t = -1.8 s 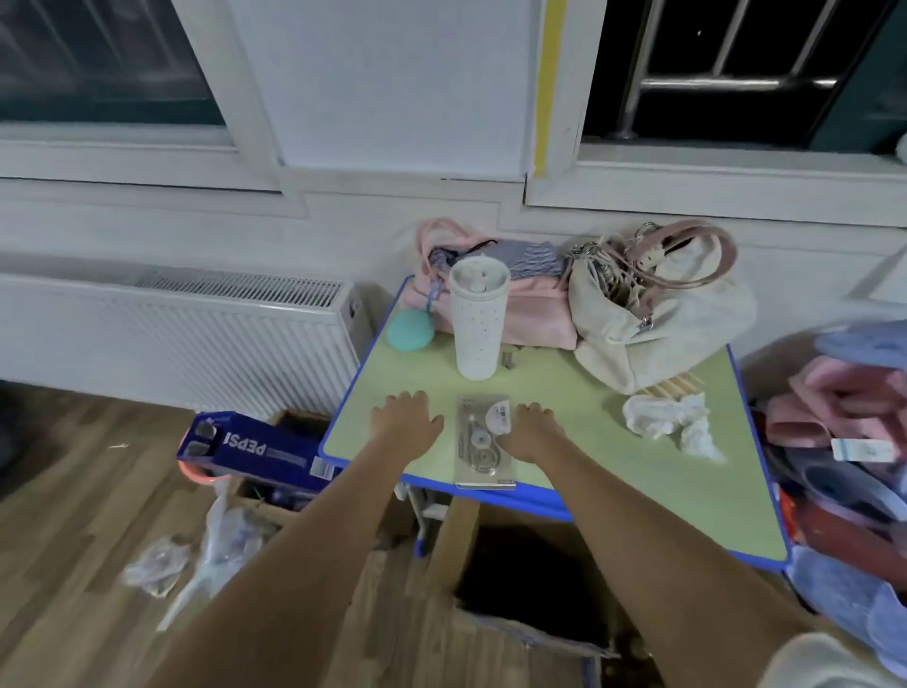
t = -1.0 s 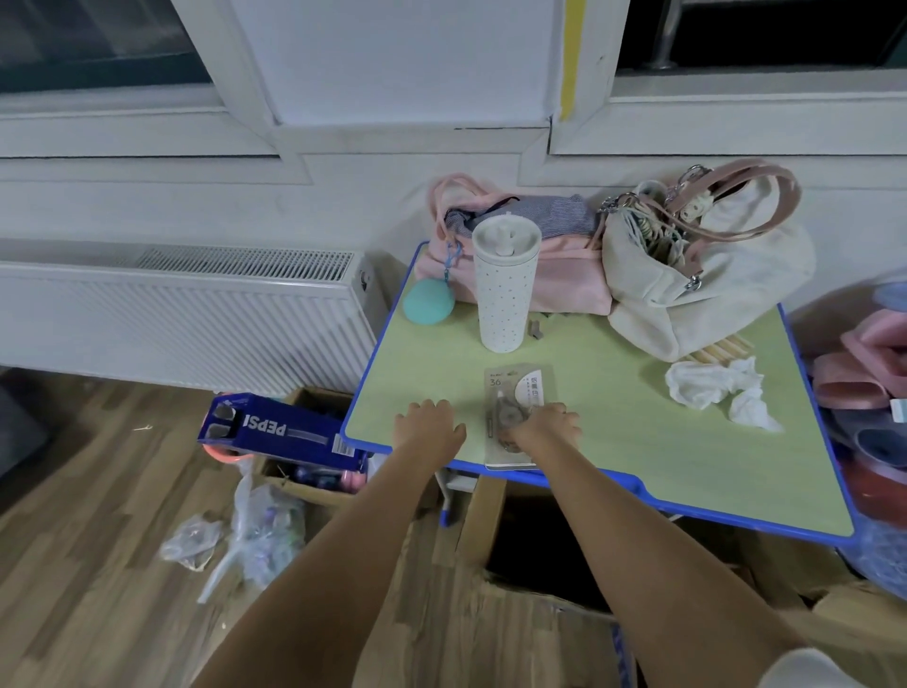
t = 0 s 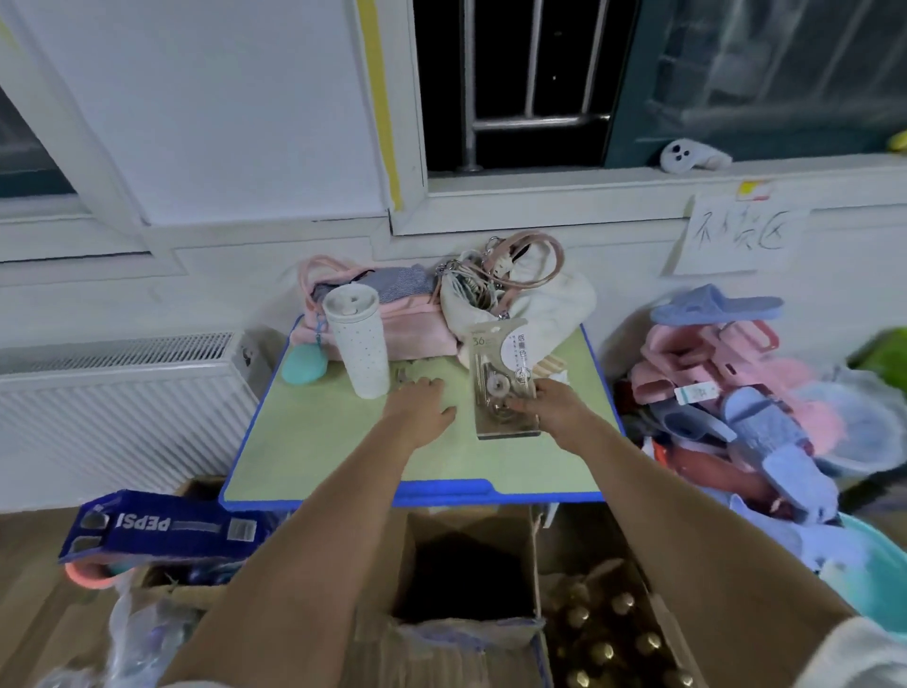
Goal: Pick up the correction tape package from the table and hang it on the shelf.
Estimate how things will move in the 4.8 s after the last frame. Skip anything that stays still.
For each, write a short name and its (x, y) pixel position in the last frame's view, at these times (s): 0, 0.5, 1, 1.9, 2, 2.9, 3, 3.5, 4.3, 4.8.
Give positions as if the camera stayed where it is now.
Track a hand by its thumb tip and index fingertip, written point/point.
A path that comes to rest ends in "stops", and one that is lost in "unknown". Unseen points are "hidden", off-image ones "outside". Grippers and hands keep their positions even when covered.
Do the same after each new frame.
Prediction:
beige correction tape package: (502, 379) (682, 431) outside hidden hidden hidden hidden hidden hidden hidden
left hand: (453, 401)/(436, 383) (606, 447)/(599, 411) outside unknown
right hand: (503, 407)/(505, 393) (665, 466)/(672, 455) outside unknown

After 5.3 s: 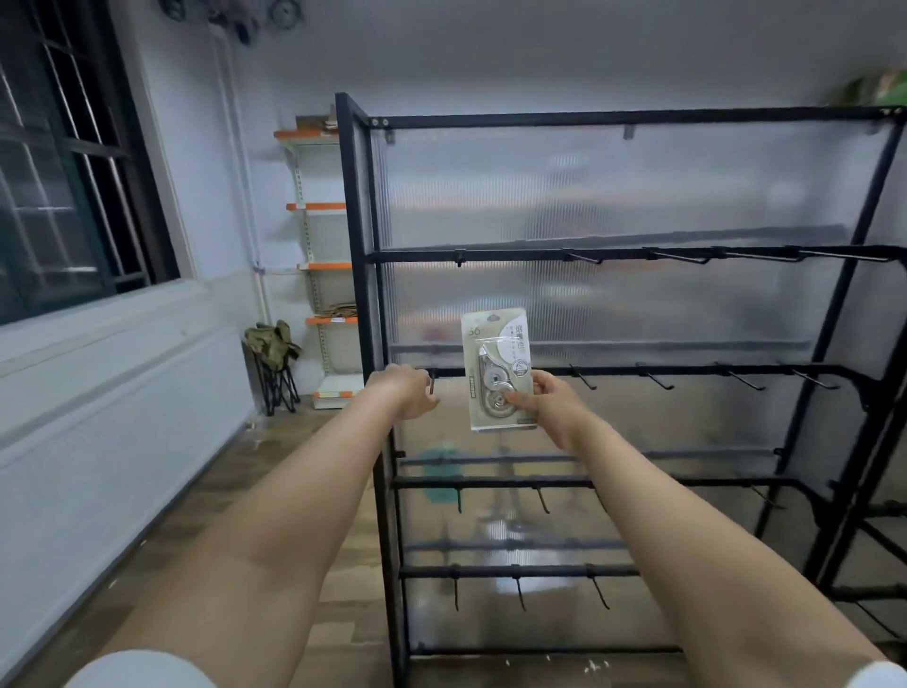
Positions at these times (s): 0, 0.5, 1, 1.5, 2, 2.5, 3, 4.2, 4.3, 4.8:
beige correction tape package: (499, 369) (481, 317) (473, 309) (468, 297) (464, 301) (465, 303) (466, 305) (465, 288) stops
left hand: (438, 395)/(422, 383) (442, 288)/(442, 294) (445, 269)/(448, 278) (439, 260)/(445, 265) (438, 262)/(443, 266) (438, 263)/(445, 271) (439, 271)/(444, 278) (442, 261)/(445, 267) (440, 263)/(441, 269) (430, 339)/(421, 342)
right hand: (501, 398)/(505, 381) (481, 344)/(483, 330) (472, 336)/(476, 322) (466, 322)/(470, 309) (463, 325)/(466, 310) (463, 322)/(466, 311) (473, 354)/(468, 344) (480, 325)/(473, 326) (478, 330)/(474, 331) (445, 351)/(443, 348)

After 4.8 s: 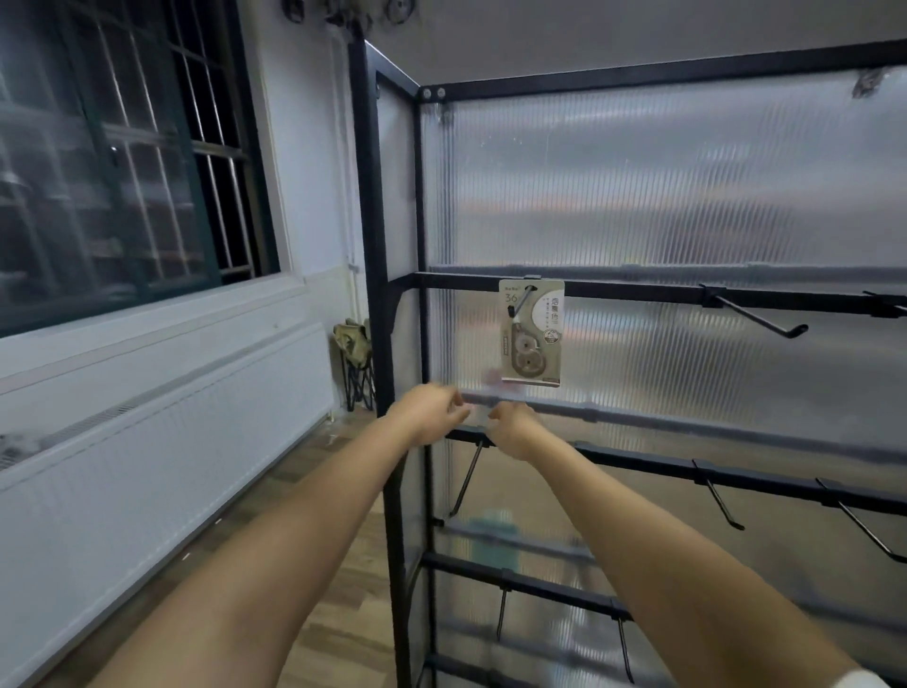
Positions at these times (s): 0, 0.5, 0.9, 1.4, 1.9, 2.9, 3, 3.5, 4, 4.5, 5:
left hand: (469, 406)/(460, 404) (194, 520)/(183, 485) outside unknown
right hand: (493, 422)/(494, 413) (265, 490)/(271, 468) outside outside unknown

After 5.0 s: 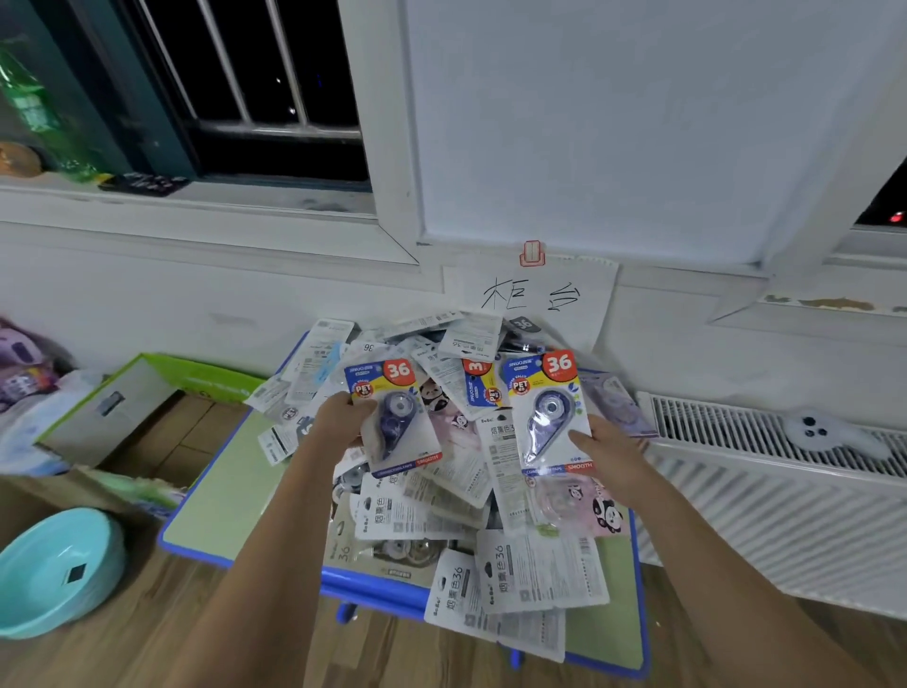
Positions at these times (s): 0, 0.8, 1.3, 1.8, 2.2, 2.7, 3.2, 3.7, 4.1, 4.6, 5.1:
blue and red 36 correction tape package: (547, 413) (577, 380) (746, 551) hidden hidden hidden hidden hidden hidden hidden hidden
blue and red 36 correction tape package: (393, 416) (454, 355) (616, 423) outside hidden hidden hidden hidden hidden hidden hidden
left hand: (372, 407)/(372, 414) (443, 316)/(457, 322) (614, 371)/(629, 380) outside unknown
right hand: (568, 437)/(557, 426) (585, 417)/(585, 397) (744, 600)/(737, 580) unknown

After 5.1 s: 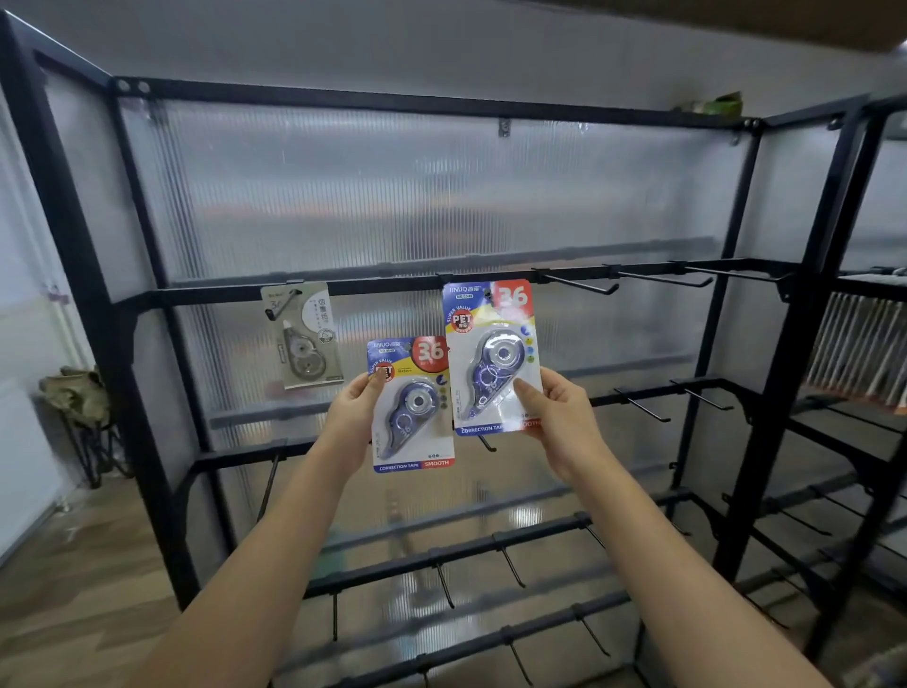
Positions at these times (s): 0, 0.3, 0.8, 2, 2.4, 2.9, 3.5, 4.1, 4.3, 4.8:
blue and red 36 correction tape package: (492, 357) (491, 357) (474, 318) (523, 285) (523, 285) (523, 285) (523, 285) hidden hidden hidden
blue and red 36 correction tape package: (411, 403) (407, 406) (389, 404) (447, 378) (485, 370) (488, 362) (452, 332) stops
left hand: (384, 367)/(396, 375) (382, 370)/(393, 379) (366, 374)/(374, 380) (419, 345)/(429, 351) (457, 333)/(469, 339) (457, 319)/(467, 328) (433, 299)/(437, 311) (424, 334)/(419, 352) (438, 394)/(418, 394) (430, 483)/(408, 446)
right hand: (514, 382)/(501, 374) (511, 382)/(502, 373) (484, 352)/(479, 349) (525, 367)/(517, 355) (540, 367)/(534, 351) (542, 374)/(536, 359) (529, 365)/(518, 351) (522, 371)/(514, 354) (517, 393)/(506, 374) (474, 474)/(453, 431)

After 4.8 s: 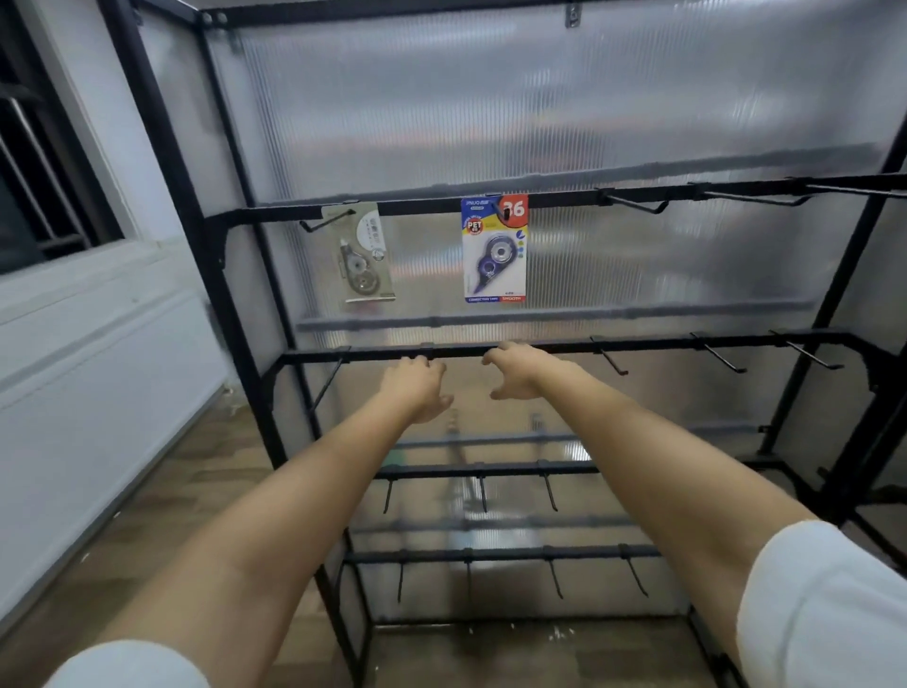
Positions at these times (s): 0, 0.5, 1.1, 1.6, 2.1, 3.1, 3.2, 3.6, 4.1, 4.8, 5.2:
left hand: (452, 393)/(440, 360) (371, 538)/(340, 517) outside unknown
right hand: (493, 391)/(483, 351) (419, 500)/(398, 471) outside unknown

